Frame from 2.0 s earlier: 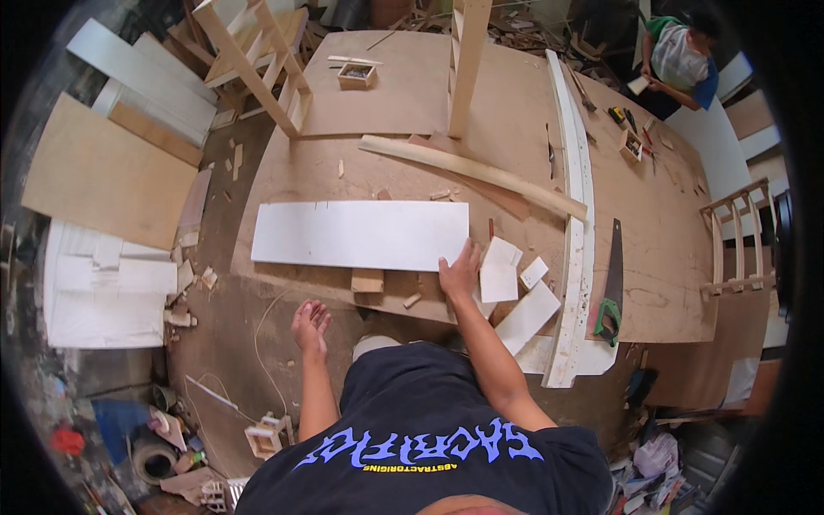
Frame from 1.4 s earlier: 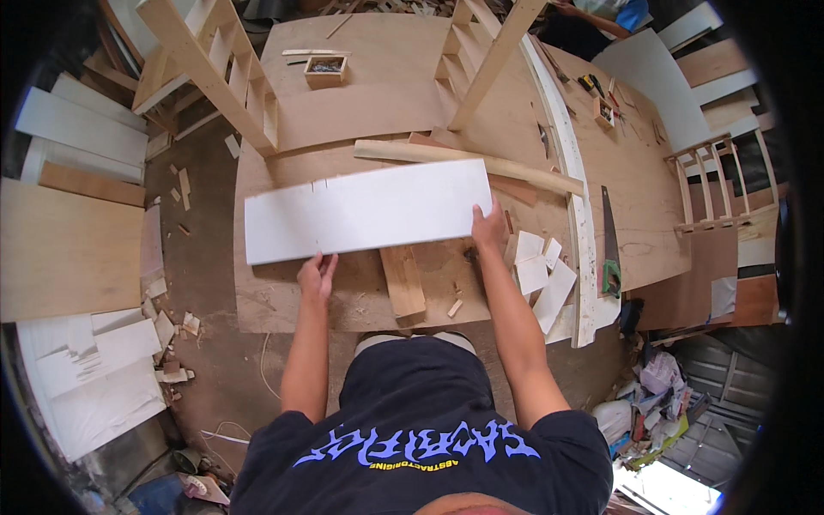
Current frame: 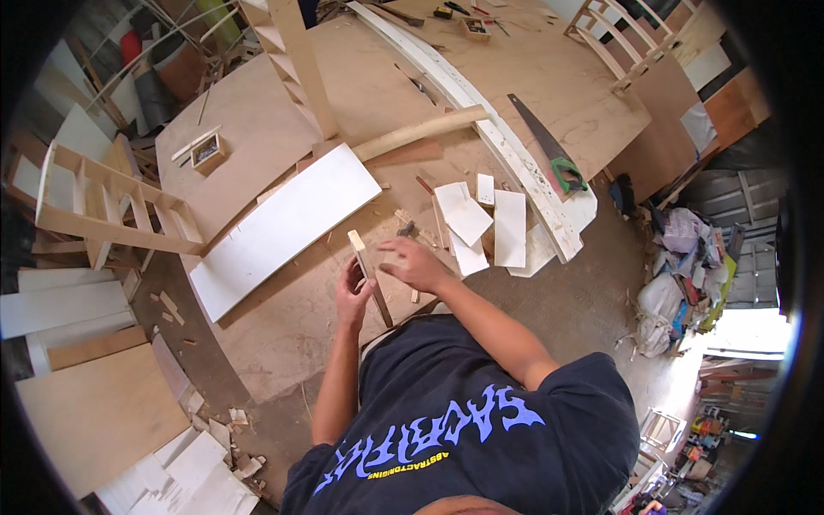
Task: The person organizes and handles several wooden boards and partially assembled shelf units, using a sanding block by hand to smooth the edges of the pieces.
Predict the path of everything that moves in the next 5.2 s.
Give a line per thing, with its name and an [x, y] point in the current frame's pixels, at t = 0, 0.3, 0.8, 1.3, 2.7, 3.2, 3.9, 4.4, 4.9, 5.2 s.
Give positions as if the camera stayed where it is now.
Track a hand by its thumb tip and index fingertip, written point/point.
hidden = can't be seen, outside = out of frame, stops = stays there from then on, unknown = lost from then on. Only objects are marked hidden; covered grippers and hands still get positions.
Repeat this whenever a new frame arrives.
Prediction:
purple sanding block: [367, 270] [387, 272] [418, 256] [399, 277] [341, 309] stops
small white board with nail marks: hidden hidden [452, 231] [448, 228] [445, 222] [395, 242] [388, 265] [377, 264] [378, 257] [381, 255]
narrow white offcut strip: hidden hidden [463, 216] [459, 205] [502, 202] [506, 201] [512, 208] stops
small white offcut panel: [465, 212] [463, 219] [498, 198] [488, 193] stops
left hand: [374, 281]/[358, 257] [400, 282]/[367, 264] [426, 271]/[394, 258] [407, 292]/[376, 284] [467, 253]/[433, 226] [423, 265]/[393, 255] [405, 294]/[377, 279] [386, 292]/[361, 272] [388, 281]/[363, 258] [395, 275]/[372, 258]
right hand: [384, 268]/[382, 241] [456, 243]/[463, 204] [480, 218]/[491, 186] [443, 251]/[454, 197] [484, 227]/[503, 189] [499, 226]/[505, 189] [432, 244]/[443, 202] [434, 246]/[446, 213] [437, 246]/[445, 218] [445, 231]/[450, 201]

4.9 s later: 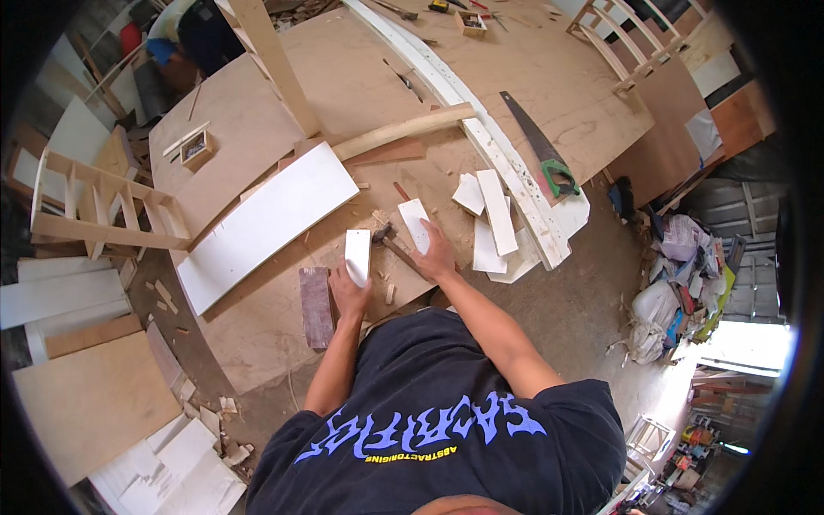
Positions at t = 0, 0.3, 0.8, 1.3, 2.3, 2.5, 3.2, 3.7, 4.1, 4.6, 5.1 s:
small white board with nail marks: [358, 256] [361, 254] [394, 245] [417, 259] [426, 277] [442, 303] [495, 309] [535, 310] [509, 331] [458, 325] [413, 285]
narrow bare wood board: hidden hidden [384, 240] [414, 273] [395, 318] [425, 318] [486, 321] [528, 322] [507, 342] [453, 337] [371, 319]
left hand: [367, 281]/[342, 257] [373, 276]/[351, 257] [401, 258]/[380, 233] [412, 268]/[402, 254] [382, 311]/[394, 300] [403, 307]/[420, 290] [484, 312]/[473, 289] [519, 315]/[513, 297] [492, 337]/[478, 323] [428, 338]/[418, 322] [386, 323]/[347, 290]
right hand: [416, 248]/[425, 219] [425, 232]/[431, 202] [420, 245]/[416, 217] [437, 237]/[427, 220] [441, 283]/[432, 271] [457, 305]/[445, 289] [503, 339]/[493, 297] [542, 336]/[528, 305] [525, 351]/[505, 327] [483, 346]/[469, 322] [460, 306]/[441, 272]

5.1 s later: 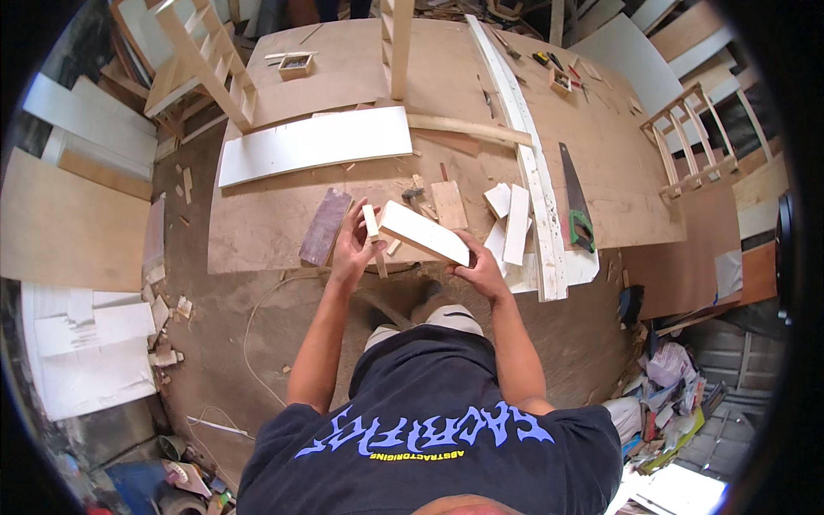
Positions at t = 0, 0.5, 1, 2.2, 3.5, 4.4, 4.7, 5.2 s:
purple sanding block: [324, 228] [324, 228] [324, 228] [324, 228] [305, 224] [271, 219] stops
small white board with nail marks: [424, 233] [409, 196] [406, 190] [414, 210] [369, 200] [347, 208] [343, 200] [343, 200]
narrow bare wood board: [375, 237] hidden hidden [369, 206] [308, 219] stops
left hand: [387, 243]/[369, 202] [375, 222]/[369, 183] [379, 215]/[367, 174] [347, 233]/[333, 215] [308, 253]/[284, 237] [261, 193]/[246, 174] [218, 97]/[192, 83] [224, 81]/[196, 79]
right hand: [454, 271]/[451, 236] [447, 219]/[440, 184] [442, 211]/[435, 181] [419, 233]/[419, 238] [371, 219]/[384, 204] [362, 215]/[382, 202] [378, 107]/[402, 94] [407, 29]/[442, 14]

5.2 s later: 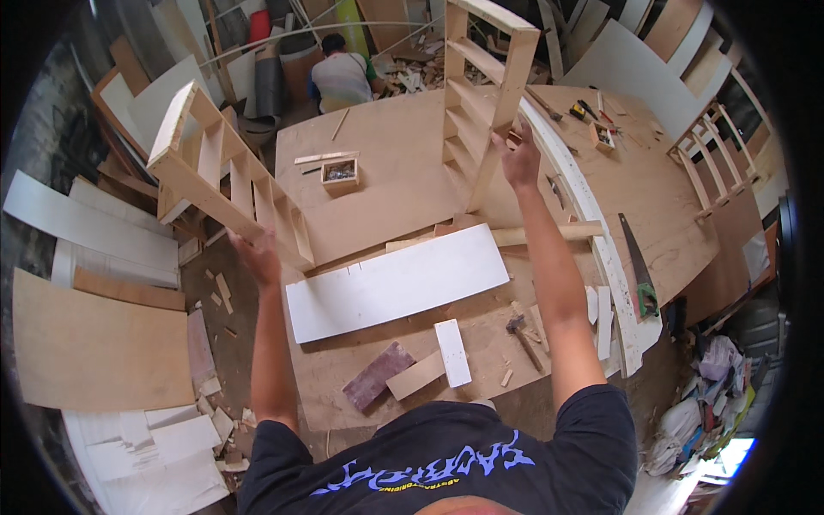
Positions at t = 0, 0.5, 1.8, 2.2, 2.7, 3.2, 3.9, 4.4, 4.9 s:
large white rectangular board: [398, 281] [396, 284] [518, 364] [585, 338] [608, 296] [609, 268] stops
left hand: [274, 229]/[232, 225] [306, 327]/[289, 332] [361, 396]/[367, 390] [454, 383]/[457, 378] [512, 321]/[513, 323] [530, 311]/[524, 316] [574, 379]/[567, 370] [480, 429]/[466, 423] [413, 433]/[402, 425]
right hand: [492, 143]/[525, 118] [487, 267]/[502, 263] [612, 339]/[604, 344] [648, 332]/[647, 325] [645, 305]/[648, 297] [624, 303]/[620, 291] [588, 341]/[582, 334] [496, 386]/[491, 373] [416, 400]/[406, 384]

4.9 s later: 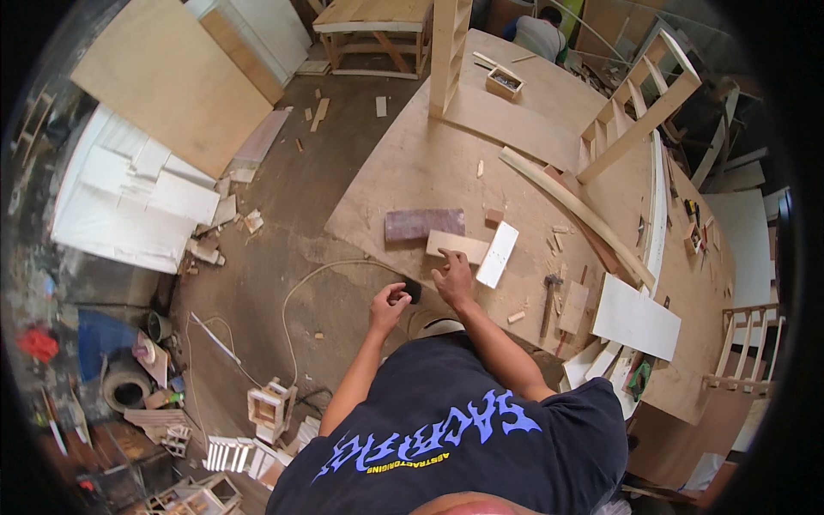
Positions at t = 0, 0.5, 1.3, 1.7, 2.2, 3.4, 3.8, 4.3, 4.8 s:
purple sanding block: [424, 225] [422, 221] [417, 226] [410, 201] [394, 185] [392, 175] stops
ladder-like wooden shelf unit: [448, 51] [448, 51] [448, 51] [448, 51] [448, 51] [448, 51] [448, 51] [489, 40] [489, 52]
left hand: [407, 298]/[403, 286] [384, 254]/[383, 236] [405, 238]/[407, 234] [389, 209]/[387, 206] [375, 206]/[376, 201] [327, 121]/[336, 123] [376, 52]/[388, 59] [456, 11]/[471, 13] [473, 22]/[490, 23]
right hand: [437, 270]/[441, 250] [422, 235]/[418, 223] [417, 238]/[445, 253] [416, 228]/[423, 231] [420, 231]/[423, 228] [381, 128]/[389, 125] [441, 66]/[467, 66] [463, 40]/[474, 45] [465, 49]/[475, 51]

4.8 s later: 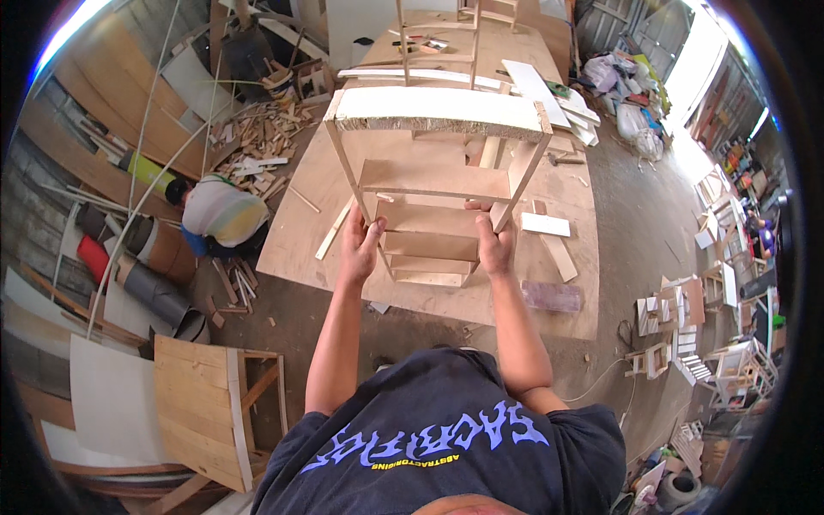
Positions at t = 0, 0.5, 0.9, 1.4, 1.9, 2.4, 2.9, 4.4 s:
ladder-like wooden shelf unit: [435, 200] [431, 203] [352, 197] [338, 186] [323, 208] [353, 187] [374, 212] [374, 212]
left hand: [379, 220]/[375, 197] [380, 223]/[379, 202] [303, 204]/[309, 193] [304, 213]/[296, 198] [373, 262]/[351, 245] [414, 269]/[389, 249] [449, 333]/[437, 326] [564, 301]/[559, 297]
right hand: [479, 216]/[478, 205] [488, 205]/[506, 173] [395, 223]/[420, 173] [384, 228]/[405, 178] [396, 273]/[400, 223] [424, 261]/[430, 217] [471, 290]/[472, 278] [587, 276]/[579, 273]

